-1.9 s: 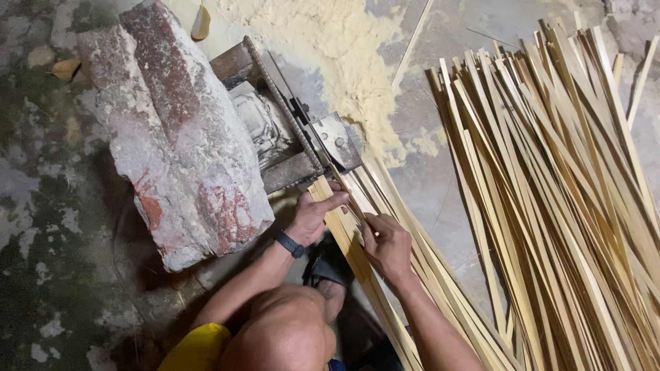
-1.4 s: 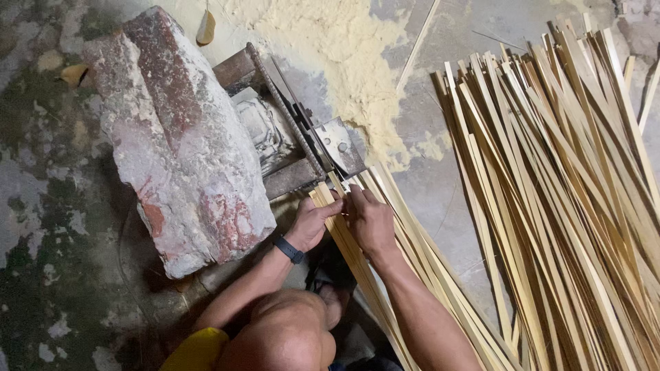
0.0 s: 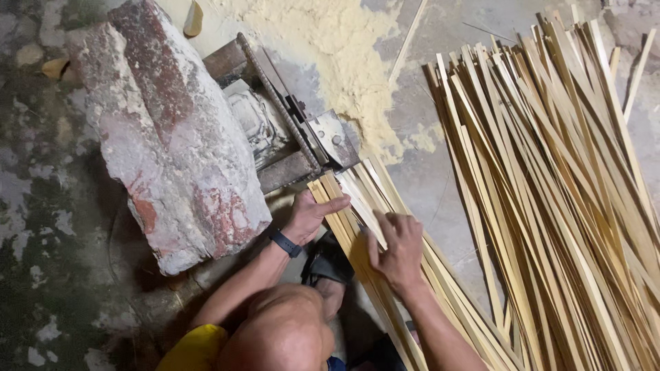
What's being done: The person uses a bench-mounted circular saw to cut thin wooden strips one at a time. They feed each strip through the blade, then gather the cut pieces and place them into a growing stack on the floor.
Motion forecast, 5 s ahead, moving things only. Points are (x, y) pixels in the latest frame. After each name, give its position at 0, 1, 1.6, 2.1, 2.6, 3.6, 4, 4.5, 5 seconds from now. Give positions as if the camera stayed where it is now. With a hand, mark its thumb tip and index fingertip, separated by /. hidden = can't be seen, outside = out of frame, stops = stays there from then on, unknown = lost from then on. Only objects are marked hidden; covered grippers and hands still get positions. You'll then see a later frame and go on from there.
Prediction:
right hand: (369, 230)/(373, 214) (356, 201)/(354, 193) (356, 236)/(362, 221) (358, 214)/(358, 193) (373, 228)/(376, 211) (368, 230)/(367, 214) (351, 204)/(354, 193) (376, 225)/(375, 215) (360, 217)/(359, 203)

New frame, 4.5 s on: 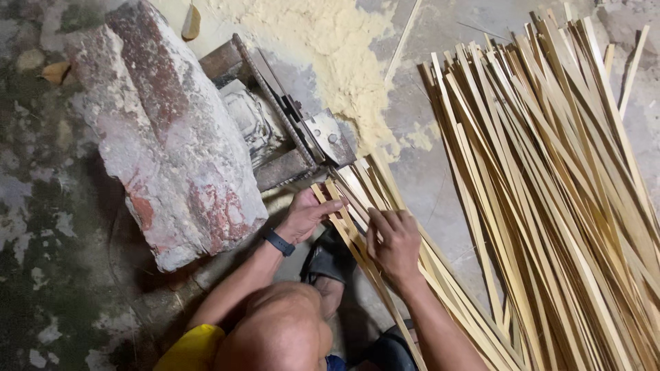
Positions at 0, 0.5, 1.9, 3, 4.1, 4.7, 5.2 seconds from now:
large bundle of bamboo strips: (435, 278) (435, 278) (435, 278) (458, 315) outside outside outside
left hand: (337, 204)/(339, 194) (337, 196)/(339, 191) (334, 201)/(338, 197) (414, 292)/(428, 246) (414, 298)/(440, 288) (449, 324)/(477, 314) outside
right hand: (371, 222)/(370, 212) (356, 215)/(355, 201) (365, 217)/(369, 210) (404, 283)/(452, 247) outside/(496, 354) outside unknown

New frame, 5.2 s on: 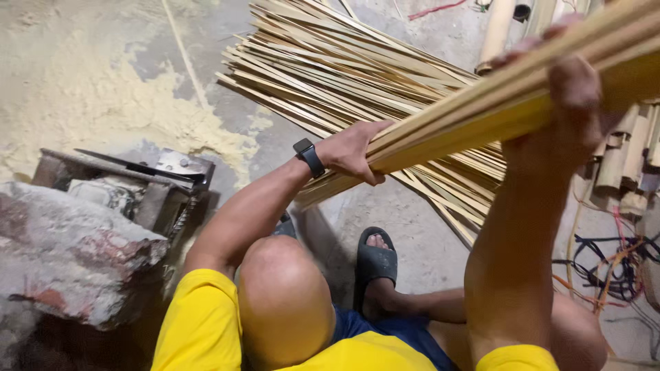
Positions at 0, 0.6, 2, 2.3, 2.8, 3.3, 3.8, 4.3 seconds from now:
large bundle of bamboo strips: (454, 126) (317, 72) (320, 224) (288, 222) (280, 228) (252, 210) (257, 203) (251, 202)
single thin bamboo strip: hidden hidden hidden hidden (286, 188) (268, 186) (269, 174) (277, 177)
left hand: (381, 181)/(403, 140) (345, 125)/(319, 74) (243, 199)/(254, 185) (241, 193)/(244, 182) (227, 201)/(236, 198) (211, 203)/(214, 194) (216, 199)/(224, 192) (210, 201)/(213, 188)
right hand: (570, 70)/(587, 22) (268, 80)/(288, 46) (362, 245)/(349, 217) (264, 196)/(260, 186) (260, 185)/(248, 178) (219, 182)/(207, 173) (234, 175)/(227, 167) (240, 176)/(227, 168)

